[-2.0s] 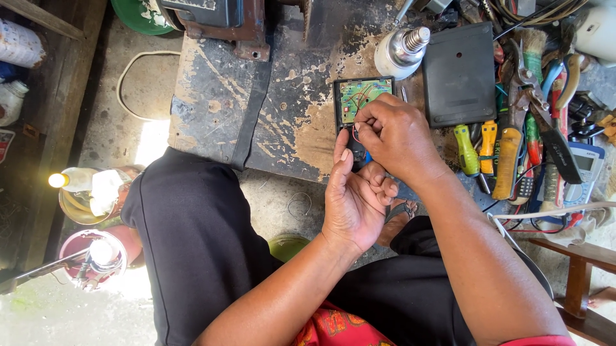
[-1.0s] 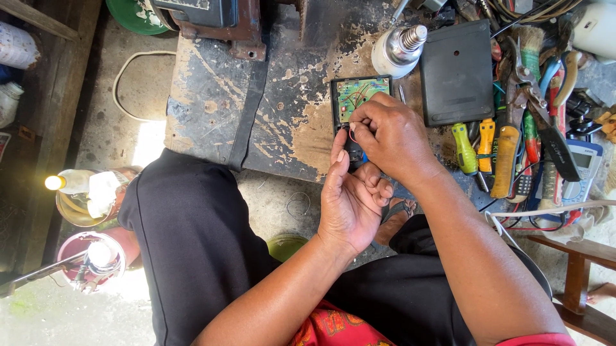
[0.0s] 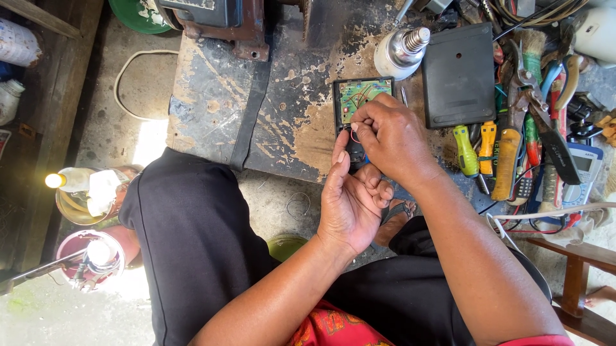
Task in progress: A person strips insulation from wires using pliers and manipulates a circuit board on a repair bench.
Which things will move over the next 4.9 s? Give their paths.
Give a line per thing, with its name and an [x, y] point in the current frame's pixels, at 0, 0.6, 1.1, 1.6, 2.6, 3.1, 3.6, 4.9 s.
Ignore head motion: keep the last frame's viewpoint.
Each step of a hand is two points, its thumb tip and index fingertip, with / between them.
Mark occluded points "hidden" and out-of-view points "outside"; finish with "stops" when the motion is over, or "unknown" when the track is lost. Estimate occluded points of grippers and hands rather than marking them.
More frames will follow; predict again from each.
blue cylindrical battery: [366, 160] [366, 160] [366, 160] [366, 160] [362, 175] [361, 176] [362, 176] [369, 169]
left hand: [341, 155]/[342, 132] [340, 156]/[341, 131] [340, 156]/[341, 131] [339, 157]/[341, 131] [344, 137]/[346, 136] [333, 133]/[333, 130] [340, 138]/[341, 137] [354, 164]/[343, 138]

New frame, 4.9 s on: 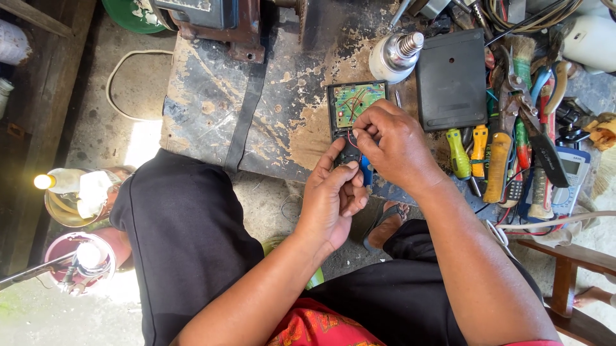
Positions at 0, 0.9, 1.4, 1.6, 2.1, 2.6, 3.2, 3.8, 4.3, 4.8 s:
left hand: [352, 166]/[341, 140] [347, 166]/[340, 134] [344, 164]/[340, 134] [346, 166]/[341, 133] [345, 165]/[342, 133] [340, 163]/[339, 133] [342, 165]/[341, 136] [340, 163]/[340, 134] [338, 164]/[340, 134] [335, 163]/[337, 133]

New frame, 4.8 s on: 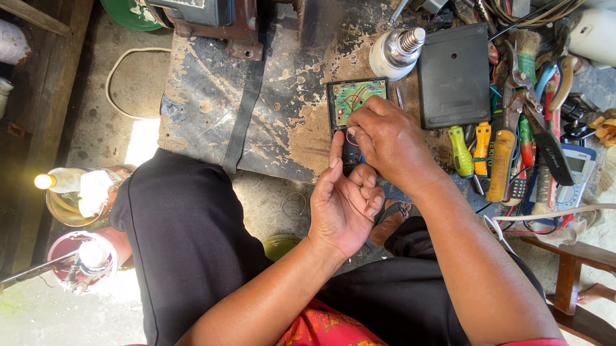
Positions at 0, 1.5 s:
left hand: [334, 161]/[337, 131] [332, 135]/[334, 134]

